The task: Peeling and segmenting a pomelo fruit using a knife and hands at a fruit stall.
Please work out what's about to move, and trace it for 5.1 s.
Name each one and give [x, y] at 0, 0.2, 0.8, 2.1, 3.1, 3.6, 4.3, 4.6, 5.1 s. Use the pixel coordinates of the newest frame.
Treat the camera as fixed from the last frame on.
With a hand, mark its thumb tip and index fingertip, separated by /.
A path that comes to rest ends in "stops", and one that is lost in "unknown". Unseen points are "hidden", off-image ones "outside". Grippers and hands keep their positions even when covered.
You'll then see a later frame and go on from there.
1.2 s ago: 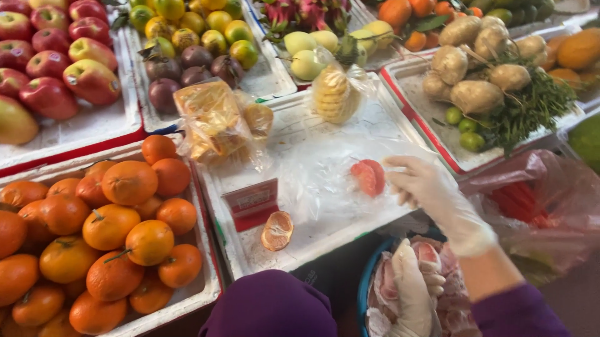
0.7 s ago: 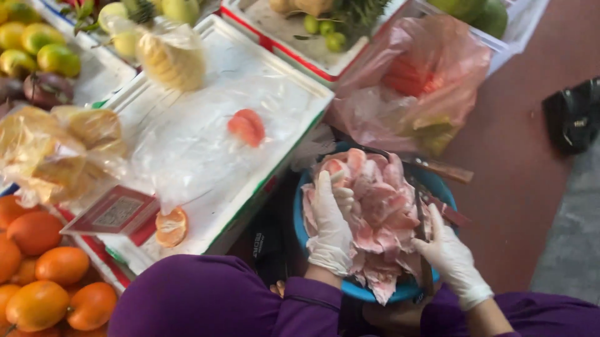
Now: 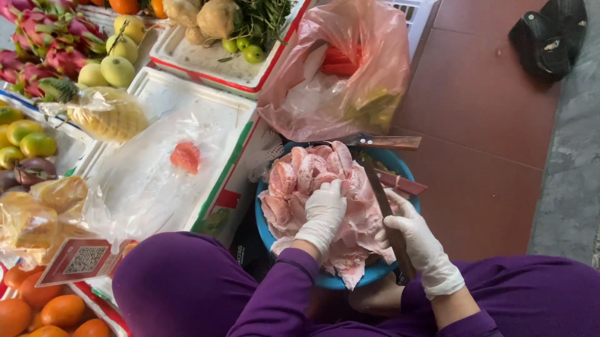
dark-bladed knife with wooden handle: [389, 220] [392, 245] [397, 222] [349, 242] [352, 224] [378, 218] [334, 220] [375, 209] [367, 227]
pomelo segment with pale membrane: hidden hidden [324, 192] [316, 197] [321, 223] [318, 207] [326, 207] [327, 208] [325, 203]
left hand: [345, 195]/[339, 188] [344, 202]/[336, 192] [327, 188]/[327, 183] [296, 188]/[310, 167] [317, 186]/[329, 184] [303, 187]/[323, 175] [317, 185]/[334, 170] stops
right hand: [385, 220]/[386, 192] [390, 246]/[379, 213] [399, 227]/[393, 203] [349, 263]/[349, 203] [363, 246]/[347, 213] [381, 238]/[366, 197] [337, 244]/[332, 195] [362, 216]/[345, 183] [370, 256]/[373, 192]

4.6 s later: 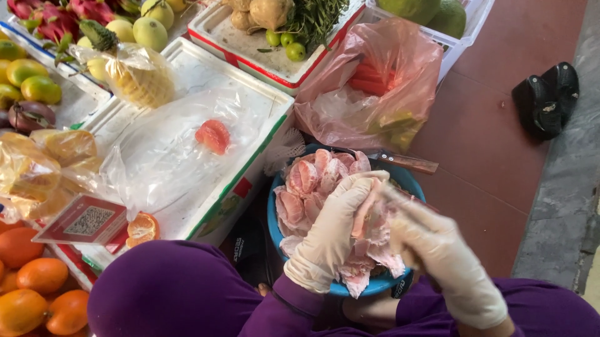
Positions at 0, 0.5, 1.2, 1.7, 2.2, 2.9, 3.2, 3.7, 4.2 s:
dark-bladed knife with wooden handle: [412, 220] [390, 237] [384, 213] [410, 222] [392, 224] [395, 228] [389, 221] [391, 210] [425, 220]
pomelo segment with pale membrane: [367, 210] [364, 205] [372, 223] [374, 218] [359, 212] [365, 211] [378, 218] [378, 222] [382, 221]
left hand: [364, 186]/[379, 176] [363, 186]/[379, 176] [378, 194]/[392, 181] [375, 190]/[391, 179] [364, 179]/[382, 169] [361, 178]/[374, 165] [369, 182]/[379, 167] [379, 184]/[394, 171] [385, 192]/[401, 181]
right hand: [400, 224]/[385, 192] [390, 264]/[400, 207] [387, 240]/[383, 201] [417, 216]/[392, 221] [392, 255]/[403, 195] [395, 261]/[407, 204] [387, 247]/[402, 193] [388, 243]/[401, 193] [431, 215]/[413, 191]

